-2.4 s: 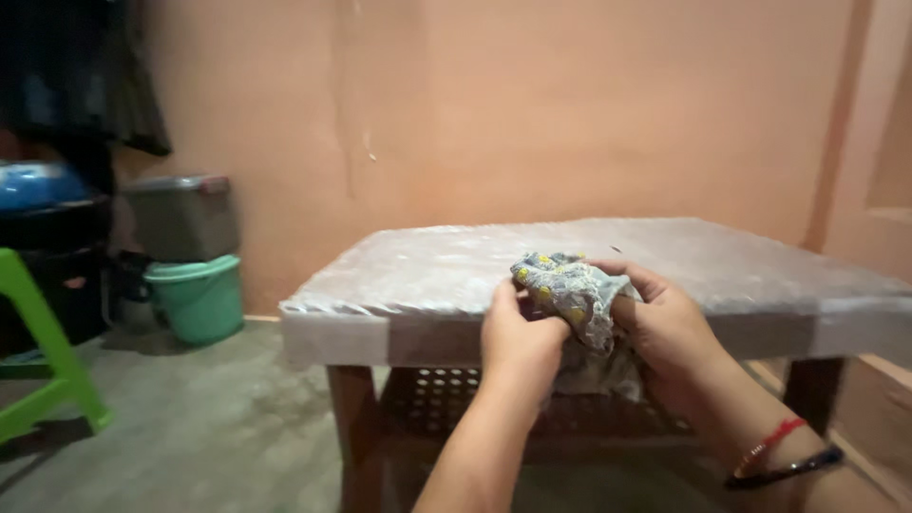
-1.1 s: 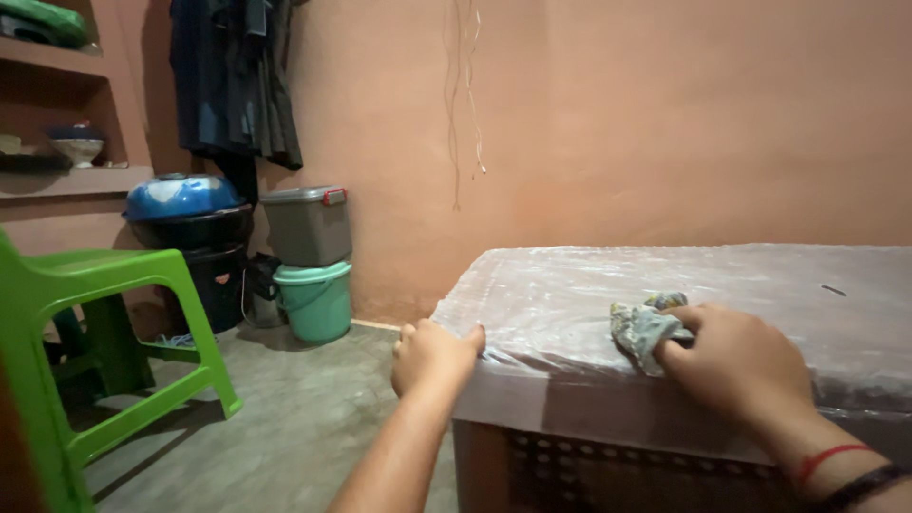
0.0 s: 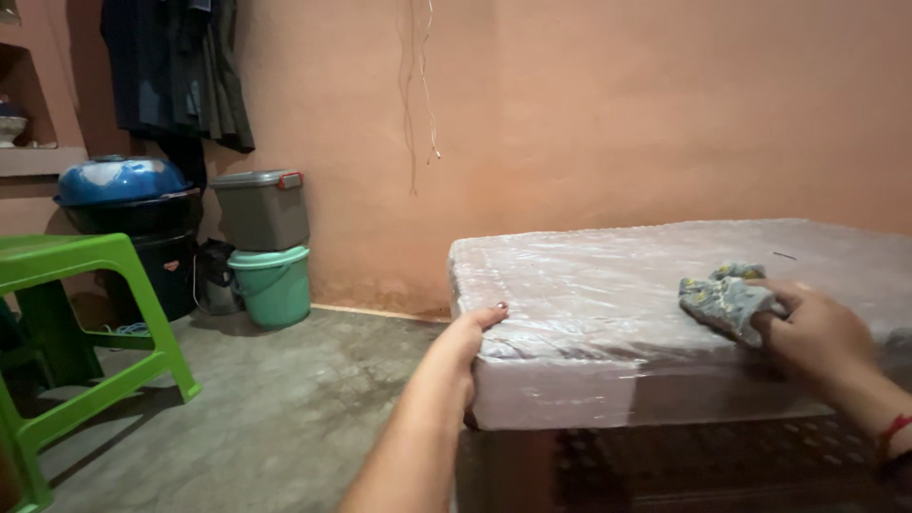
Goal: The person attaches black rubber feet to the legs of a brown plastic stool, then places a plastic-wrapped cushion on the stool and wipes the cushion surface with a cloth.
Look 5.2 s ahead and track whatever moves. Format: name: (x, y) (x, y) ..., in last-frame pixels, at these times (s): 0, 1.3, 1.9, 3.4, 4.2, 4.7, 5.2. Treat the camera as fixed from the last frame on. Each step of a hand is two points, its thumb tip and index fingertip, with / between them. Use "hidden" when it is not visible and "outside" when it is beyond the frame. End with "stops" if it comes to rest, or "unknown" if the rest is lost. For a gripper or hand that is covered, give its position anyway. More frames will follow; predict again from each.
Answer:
gray cloth with yellow pattern: (727, 302) (666, 398) (796, 377) outside outside outside outside
left hand: (505, 306)/(518, 319) (550, 340)/(555, 356) (551, 343)/(525, 380) outside outside outside outside
right hand: (759, 311)/(758, 286) (634, 436)/(706, 408) (764, 414)/(808, 391) outside outside outside outside

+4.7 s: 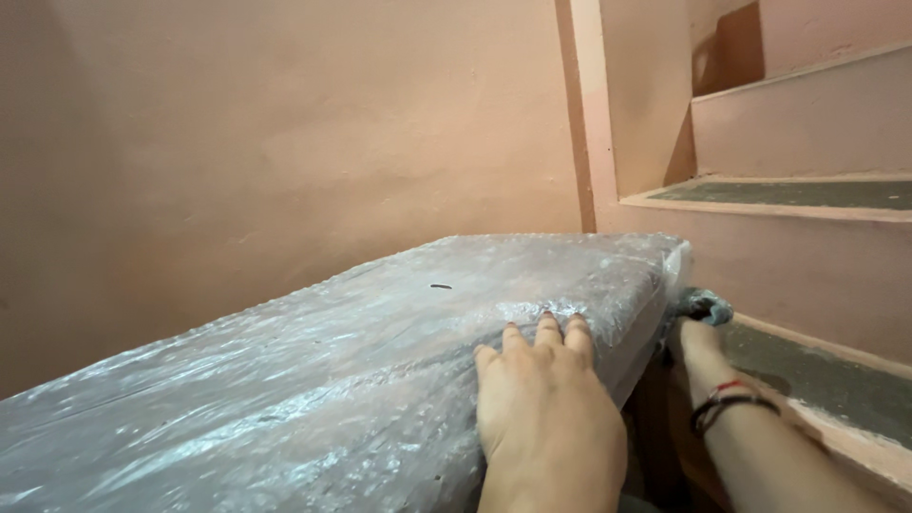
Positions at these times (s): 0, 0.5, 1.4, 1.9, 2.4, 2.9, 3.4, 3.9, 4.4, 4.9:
gray cloth with yellow pattern: (700, 309) (674, 357) outside outside outside outside outside outside outside outside
left hand: (586, 386)/(567, 315) (596, 385)/(573, 318) outside outside outside outside outside outside outside outside
right hand: (675, 312)/(665, 317) (643, 348)/(632, 359) outside outside outside outside outside outside outside outside

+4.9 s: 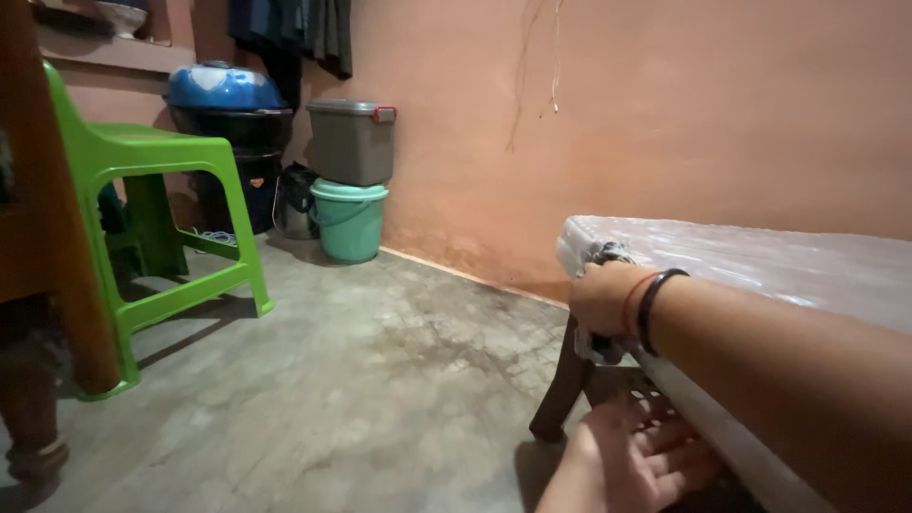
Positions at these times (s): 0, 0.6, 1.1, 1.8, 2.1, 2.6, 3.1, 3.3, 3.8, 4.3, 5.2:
gray cloth with yellow pattern: (606, 259) (587, 226) (609, 259) (696, 365) outside (818, 377) (710, 320) (681, 302) (737, 356) (710, 341) (671, 314)
left hand: (626, 383)/(681, 393) (579, 384)/(616, 389) (569, 400)/(601, 394) (602, 427)/(638, 431) (657, 429)/(706, 432) (682, 349)/(710, 380) (691, 360)/(721, 413) (696, 359)/(725, 418) (673, 363)/(687, 421) (675, 367)/(712, 428) (656, 358)/(682, 426)
right hand: (606, 334)/(610, 321) (574, 288)/(571, 277) (598, 329)/(601, 320) (699, 491)/(708, 467) outside (876, 397)/(798, 331) (740, 325)/(702, 285) (712, 310)/(682, 282) (783, 377)/(738, 317) (746, 354)/(707, 305) (701, 328)/(677, 294)

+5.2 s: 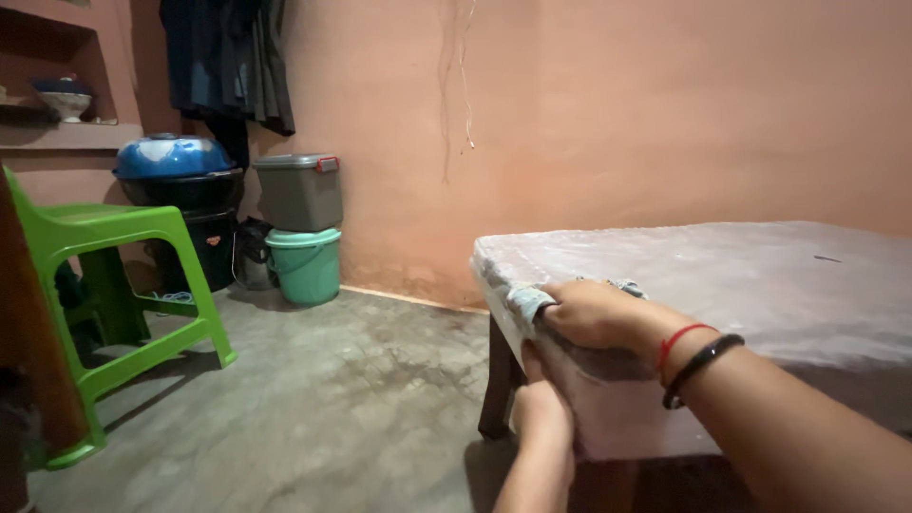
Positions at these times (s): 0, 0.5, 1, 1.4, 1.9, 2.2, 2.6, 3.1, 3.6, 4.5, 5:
gray cloth with yellow pattern: (534, 306) (562, 331) (624, 286) (623, 290) (625, 343) (641, 307) (655, 281) (639, 292) (597, 326) (553, 314) (493, 290)
left hand: (524, 342)/(561, 395) (516, 351)/(556, 379) (525, 348)/(564, 400) (527, 350)/(564, 399) (509, 352)/(548, 390) (508, 350)/(546, 389) (517, 355)/(559, 402) (520, 355)/(561, 402) (529, 365)/(571, 403) (509, 338)/(538, 368) (514, 342)/(544, 373)
right hand: (551, 314)/(541, 290) (582, 343)/(567, 325) (643, 294)/(632, 290) (639, 298)/(630, 293) (644, 348)/(624, 325) (667, 317)/(654, 315) (674, 287)/(666, 289) (663, 299)/(643, 284) (621, 342)/(596, 311) (572, 326)/(548, 289) (514, 292)/(490, 272)

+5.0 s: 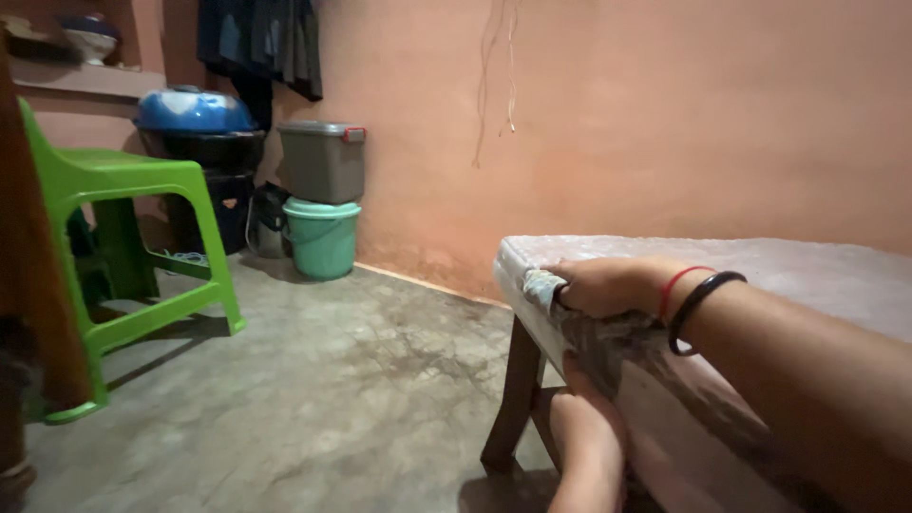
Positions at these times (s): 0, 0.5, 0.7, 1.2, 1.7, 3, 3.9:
gray cloth with yellow pattern: (546, 291) (572, 343) (588, 360) (536, 307) (522, 298) (519, 266) (507, 254)
left hand: (568, 353)/(594, 390) (551, 352)/(582, 386) (559, 358)/(591, 386) (565, 368)/(595, 394) (560, 366)/(579, 388) (542, 313)/(568, 356) (524, 320)/(544, 362)
right hand: (573, 296)/(542, 270) (596, 350)/(557, 320) (606, 367)/(557, 333) (562, 305)/(525, 285) (541, 296)/(519, 281) (537, 261)/(511, 258) (531, 260)/(505, 247)

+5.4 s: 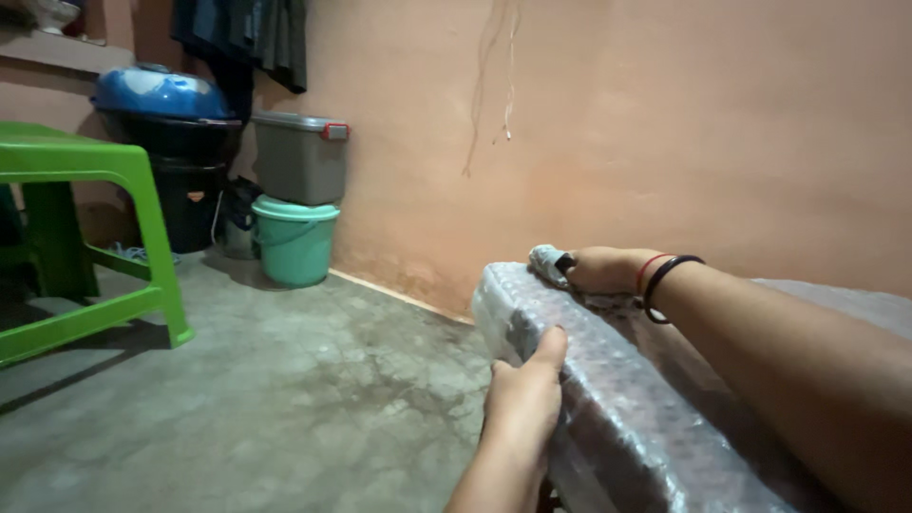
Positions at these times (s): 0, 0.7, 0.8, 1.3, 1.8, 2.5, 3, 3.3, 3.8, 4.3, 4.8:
gray cloth with yellow pattern: (551, 265) (582, 308) (593, 318) (660, 401) (634, 334) (661, 386) outside (772, 479) (700, 383) (714, 413) outside
left hand: (559, 327)/(515, 358) (536, 316)/(513, 348) (533, 317)/(517, 348) (569, 351)/(498, 359) (624, 374)/(514, 359) (587, 360)/(521, 364) (692, 439)/(639, 402) (740, 491)/(683, 436) outside/(668, 428) (713, 502)/(661, 406) (726, 490)/(656, 439)
right hand: (566, 272)/(564, 282) (612, 321)/(602, 323) (624, 337)/(608, 336) (716, 439)/(637, 382) (665, 353)/(645, 363) (697, 409)/(663, 399) outside/(740, 485) outside/(765, 480) (744, 415)/(723, 427) (763, 453)/(741, 434) outside

